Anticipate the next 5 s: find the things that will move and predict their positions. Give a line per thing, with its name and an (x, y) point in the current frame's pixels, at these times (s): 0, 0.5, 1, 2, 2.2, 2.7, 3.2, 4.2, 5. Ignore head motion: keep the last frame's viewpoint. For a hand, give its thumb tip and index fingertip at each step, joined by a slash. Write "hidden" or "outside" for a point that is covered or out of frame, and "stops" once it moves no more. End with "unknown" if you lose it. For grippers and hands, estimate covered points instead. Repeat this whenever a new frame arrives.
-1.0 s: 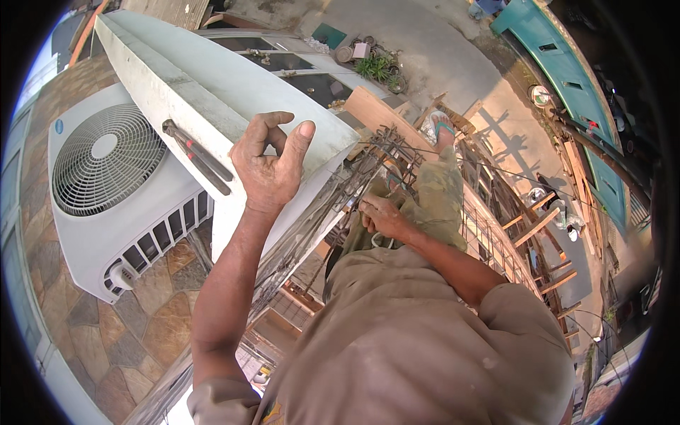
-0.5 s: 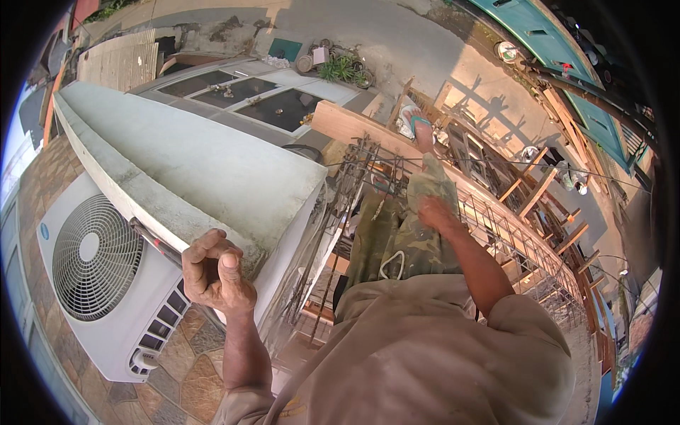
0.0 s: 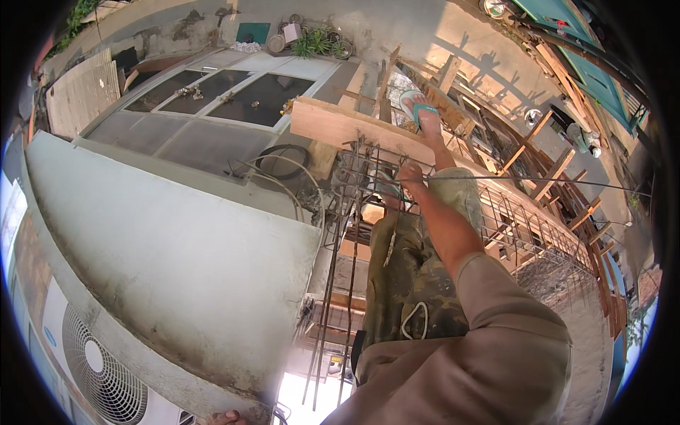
left hand: outside (266, 402)/(243, 382) (266, 401)/(242, 380) outside/(227, 402) (272, 424)/(231, 395) (250, 401)/(220, 385) (250, 321)/(230, 312) (336, 155)/(332, 161) (355, 156)/(351, 153)
right hand: (401, 173)/(404, 173) (385, 159)/(388, 158) (388, 157)/(390, 147) (390, 156)/(389, 155) (392, 160)/(391, 162) (361, 173)/(362, 173) (344, 174)/(349, 174) (363, 173)/(363, 174) (366, 154)/(363, 155)

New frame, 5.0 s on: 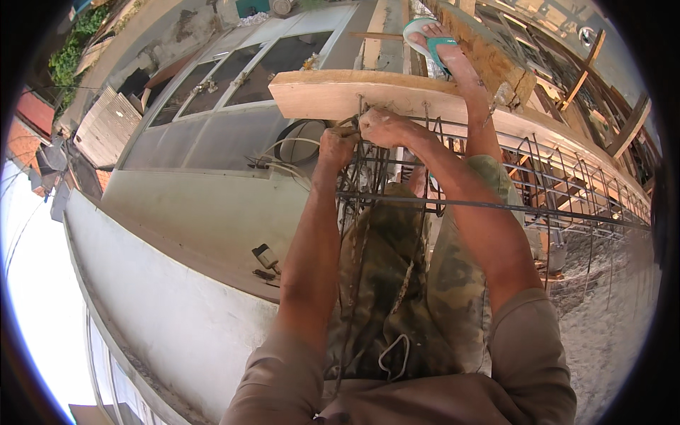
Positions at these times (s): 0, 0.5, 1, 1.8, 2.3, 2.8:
pincer pliers with red and black handles: hidden hidden hidden (192, 414) (192, 414) outside
left hand: (360, 138)/(357, 133) (362, 137)/(359, 134) (364, 138)/(360, 134) outside unknown
right hand: (370, 136)/(368, 137) (380, 126)/(378, 127) (380, 155)/(379, 152) (516, 244)/(520, 212) outside outside/(180, 421)

